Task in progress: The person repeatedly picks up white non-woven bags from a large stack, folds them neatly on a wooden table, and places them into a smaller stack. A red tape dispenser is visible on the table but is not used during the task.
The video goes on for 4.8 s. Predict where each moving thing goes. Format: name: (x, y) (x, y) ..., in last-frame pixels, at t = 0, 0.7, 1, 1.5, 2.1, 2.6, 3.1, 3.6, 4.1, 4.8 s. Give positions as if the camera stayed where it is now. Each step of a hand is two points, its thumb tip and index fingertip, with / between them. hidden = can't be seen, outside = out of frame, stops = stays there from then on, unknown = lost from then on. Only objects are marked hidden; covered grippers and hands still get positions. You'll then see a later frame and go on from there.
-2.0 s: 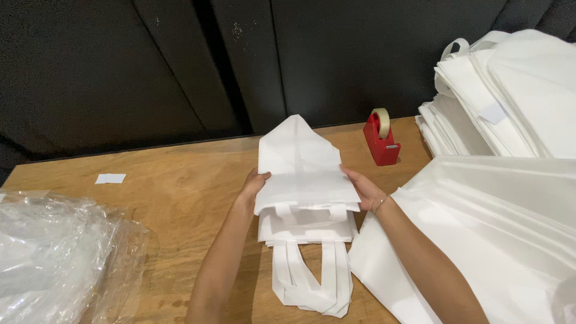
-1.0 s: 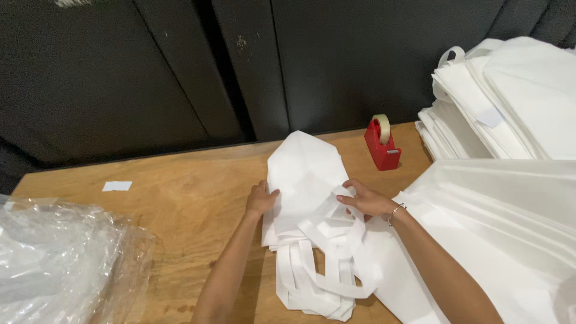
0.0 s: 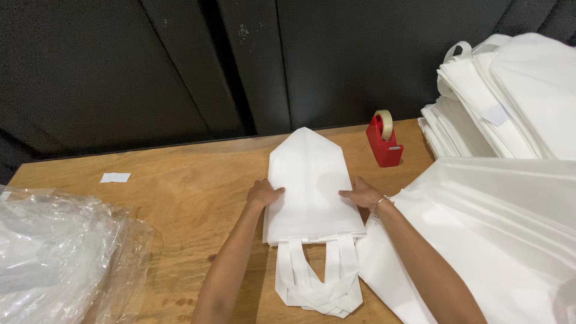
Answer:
bundle of white non-woven bags: (486, 238) (486, 238) (486, 238) (524, 279) (518, 262) (506, 257) (516, 230) (499, 180) (514, 166) (548, 114)
left hand: (282, 192)/(268, 185) (392, 207)/(384, 182) (427, 230)/(425, 182) (440, 253)/(439, 217) (465, 220)/(450, 195) (467, 217)/(447, 197) (450, 179)/(417, 141) (439, 159)/(426, 158) (442, 146)/(420, 133) (474, 117)/(441, 99)
right hand: (337, 197)/(349, 192) (416, 174)/(421, 152) (454, 180)/(468, 153) (490, 189)/(492, 167) (474, 220)/(482, 180) (478, 241)/(484, 203) (507, 213)/(506, 170) (531, 196)/(549, 156) (547, 178)/(569, 142) outside

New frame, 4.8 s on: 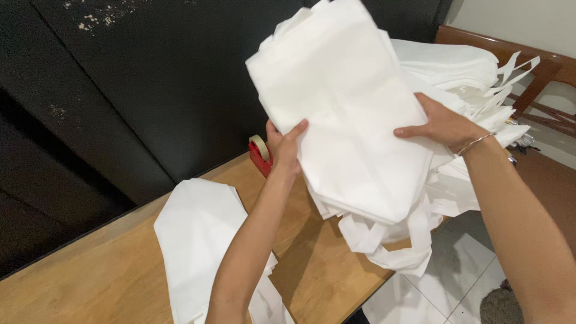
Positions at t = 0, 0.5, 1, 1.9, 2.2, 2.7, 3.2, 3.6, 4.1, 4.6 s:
white non-woven bag: (200, 245) (200, 245) (200, 245) (200, 245) (200, 245) (200, 245) (212, 238) (212, 239) stops
bundle of white non-woven bags: (344, 112) (394, 50) (381, 55) (369, 75) (364, 78) (369, 83) stops
left hand: (307, 126)/(282, 118) (334, 61)/(295, 46) (339, 73)/(304, 68) (379, 96)/(367, 91) (360, 111)/(347, 94) (194, 216)/(178, 213) (191, 255)/(176, 249) (191, 252)/(176, 250) (193, 253)/(176, 251) (197, 256)/(176, 251)
right hand: (396, 136)/(398, 107) (443, 47)/(432, 28) (423, 49)/(427, 31) (372, 99)/(373, 86) (376, 98)/(381, 84) (256, 188)/(257, 178) (247, 227)/(253, 209) (251, 242)/(259, 223) (247, 233)/(257, 220) (244, 236)/(250, 220)

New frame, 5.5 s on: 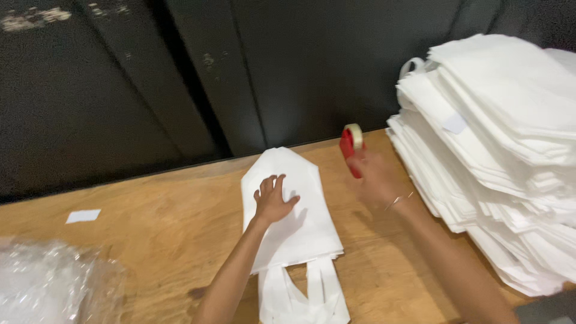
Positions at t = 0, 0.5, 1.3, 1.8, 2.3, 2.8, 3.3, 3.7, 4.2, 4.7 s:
white non-woven bag: hidden (510, 76) (518, 71) outside outside (548, 129) (473, 94) (332, 142) (281, 206) (286, 207)
left hand: (298, 200)/(284, 180) (426, 128)/(422, 108) (491, 122)/(474, 105) (501, 110)/(482, 96) (498, 114)/(477, 101) (496, 73)/(494, 78) (412, 74)/(407, 44) (287, 127)/(275, 114) (250, 195)/(242, 178) (256, 198)/(242, 187)
right hand: (347, 178)/(349, 167) (494, 122)/(522, 102) (541, 107)/(542, 116) outside outside outside outside/(573, 60) (412, 143)/(350, 142) (316, 291)/(298, 256) (325, 218)/(333, 205)

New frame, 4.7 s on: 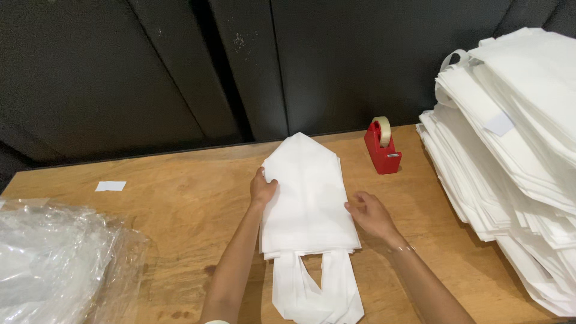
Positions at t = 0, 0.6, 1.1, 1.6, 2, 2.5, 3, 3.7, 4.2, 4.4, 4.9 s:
white non-woven bag: (306, 196) (304, 197) (306, 200) (316, 186) (316, 186) (316, 186) (316, 186) (316, 186) (316, 186) (316, 186) hidden
white non-woven bag: hidden hidden hidden hidden outside outside outside outside (510, 117) (403, 137) (307, 191)
left hand: (276, 184)/(263, 171) (276, 188)/(264, 176) (303, 196)/(292, 182) (406, 141)/(402, 130) (496, 132)/(485, 118) (526, 99)/(516, 94) (551, 107)/(520, 87) (491, 50)/(534, 67) (412, 94)/(413, 65) (343, 115)/(335, 95) (279, 186)/(266, 163)
right hand: (344, 211)/(353, 199) (327, 202)/(342, 186) (313, 202)/(319, 188) (496, 124)/(517, 101) (543, 142)/(542, 140) outside outside outside outside (485, 155)/(440, 132) (346, 229)/(325, 238)

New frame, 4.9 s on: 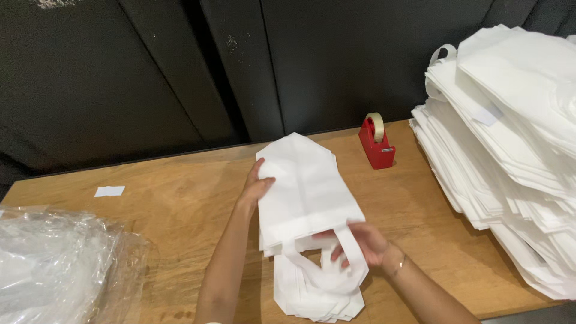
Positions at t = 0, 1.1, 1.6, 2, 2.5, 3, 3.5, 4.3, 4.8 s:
white non-woven bag: (304, 189) (303, 195) (301, 196) (304, 198) (334, 181) stops
white non-woven bag: hidden hidden hidden hidden hidden (543, 81) (551, 81) outside (565, 22)
left hand: (277, 186)/(264, 164) (290, 191)/(269, 178) (288, 191)/(269, 179) (289, 188)/(273, 173) (420, 130)/(414, 110) (490, 107)/(471, 104) (502, 89)/(491, 90) (536, 78)/(523, 71) (486, 31)/(475, 3)
right hand: (344, 225)/(324, 235) (322, 202)/(334, 186) (318, 203)/(329, 187) (329, 199)/(334, 185) (503, 106)/(520, 88) (568, 134)/(567, 105) outside outside outside

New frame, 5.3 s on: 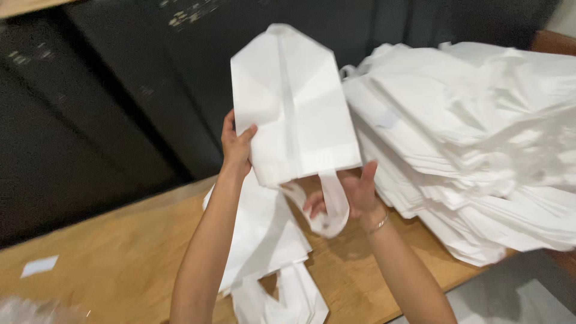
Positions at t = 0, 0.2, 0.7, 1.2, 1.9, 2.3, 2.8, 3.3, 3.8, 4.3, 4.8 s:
white non-woven bag: (292, 108) (240, 159) (238, 219) (240, 219) (236, 222) (236, 222) (241, 224) (246, 222) (239, 223) (260, 210) (260, 210)
left hand: (257, 130)/(239, 112) (222, 173)/(205, 159) (225, 236)/(215, 224) (222, 245)/(215, 227) (238, 248)/(218, 231) (237, 262)/(222, 234) (236, 214)/(215, 207) (230, 222)/(213, 212) (239, 217)/(228, 208) (310, 153)/(302, 134) (377, 151)/(371, 135)
right hand: (380, 164)/(307, 176) (290, 238)/(276, 208) (286, 309)/(279, 296) (297, 312)/(286, 291) (268, 247)/(272, 229) (264, 241)/(272, 227) (263, 209)/(273, 191) (276, 203)/(281, 192) (257, 221)/(261, 204) (384, 115)/(396, 99) (425, 125)/(433, 119)

